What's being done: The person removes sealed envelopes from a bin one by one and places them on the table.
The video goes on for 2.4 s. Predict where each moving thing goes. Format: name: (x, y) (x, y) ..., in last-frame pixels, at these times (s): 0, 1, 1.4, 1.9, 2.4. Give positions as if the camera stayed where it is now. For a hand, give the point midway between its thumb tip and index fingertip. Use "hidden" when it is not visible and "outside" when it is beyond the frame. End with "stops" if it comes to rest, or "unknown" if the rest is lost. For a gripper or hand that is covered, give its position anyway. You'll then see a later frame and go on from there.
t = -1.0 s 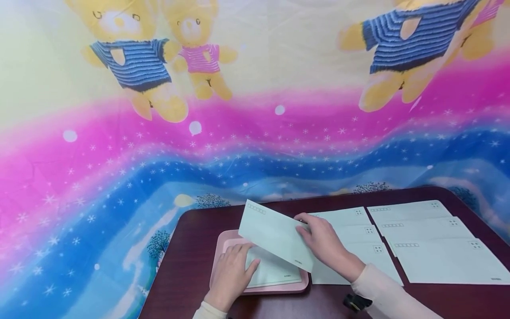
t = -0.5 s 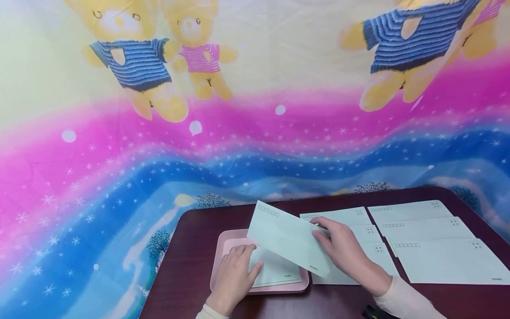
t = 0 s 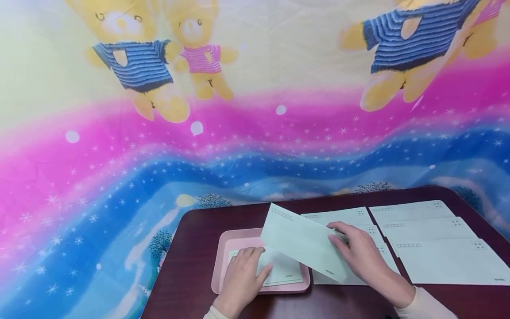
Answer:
pale green envelope: (306, 242) (343, 256) (361, 267) (378, 282) (392, 288)
left hand: (270, 259) (284, 263) (290, 266) (296, 269) (303, 273)
right hand: (331, 233) (369, 250) (388, 257) (402, 270) (419, 275)

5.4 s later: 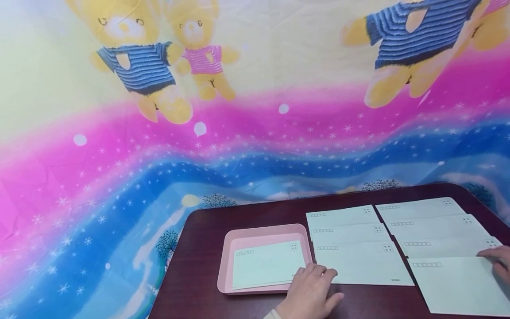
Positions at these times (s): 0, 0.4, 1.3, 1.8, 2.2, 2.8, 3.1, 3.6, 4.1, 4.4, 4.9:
left hand: (343, 286) (347, 287) (349, 288) (344, 285) (340, 283) (331, 278) (325, 275) (315, 274) (304, 271) (299, 271) (293, 271)

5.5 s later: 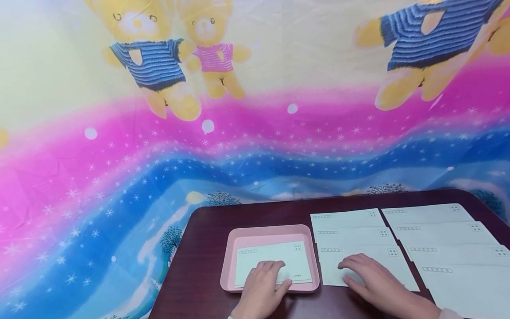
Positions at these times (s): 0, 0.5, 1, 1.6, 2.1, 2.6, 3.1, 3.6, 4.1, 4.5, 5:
pale green envelope: (272, 264) (272, 264) (272, 264) (272, 264) (272, 264) (272, 264) (273, 262) (274, 258) (274, 251) (273, 244) (274, 239)
left hand: (290, 273) (283, 272) (275, 271) (270, 267) (268, 264) (269, 262) (269, 263) (267, 261) (263, 257) (261, 255) (261, 253)
right hand: (343, 275) (327, 269) (313, 265) (298, 261) (286, 258) (285, 257) (284, 255) (287, 242) (287, 236) (285, 231) (288, 227)

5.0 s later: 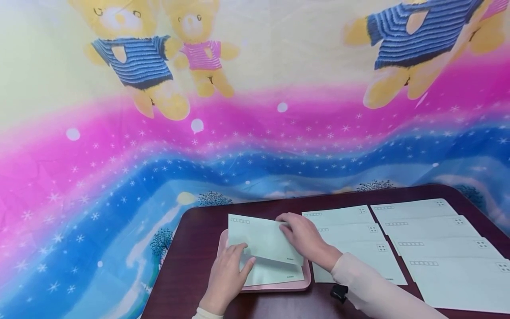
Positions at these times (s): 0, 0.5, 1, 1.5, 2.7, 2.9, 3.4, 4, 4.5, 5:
pale green envelope: (265, 238) (267, 234) (273, 232) (280, 231) (303, 237) (307, 239) (319, 242) (337, 246) (351, 254) (364, 264)
left hand: (252, 253) (252, 253) (255, 251) (256, 251) (265, 255) (267, 256) (272, 258) (282, 264) (286, 266) (292, 270)
right hand: (279, 226) (283, 221) (290, 219) (297, 218) (327, 224) (332, 225) (345, 227) (360, 231) (372, 236) (383, 247)

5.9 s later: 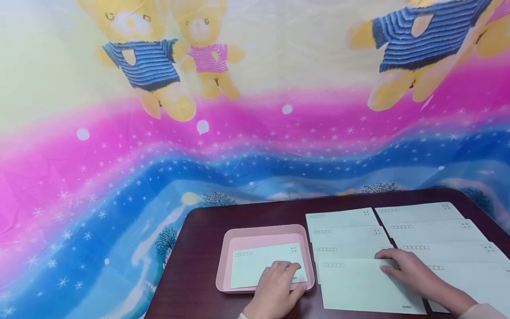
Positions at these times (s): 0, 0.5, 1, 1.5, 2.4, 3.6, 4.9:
left hand: (306, 277) (309, 280) (310, 281) (314, 283) (305, 279) (288, 277) (266, 266)
right hand: (381, 265) (378, 272) (377, 274) (372, 269) (357, 269) (329, 268) (298, 264)

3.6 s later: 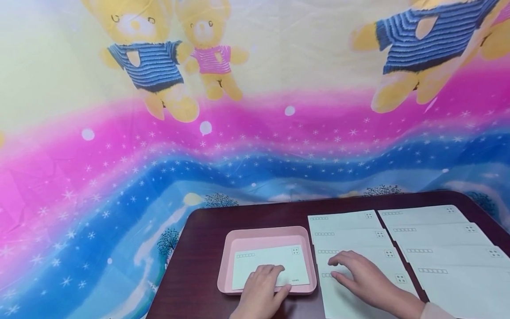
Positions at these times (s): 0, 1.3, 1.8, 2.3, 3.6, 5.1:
pale green envelope: (269, 267) (269, 267) (269, 267) (269, 267) (272, 267) (274, 252)
left hand: (290, 278) (268, 267) (264, 265) (264, 261) (264, 262) (259, 257)
right hand: (331, 270) (300, 266) (292, 262) (286, 262) (287, 256) (290, 238)

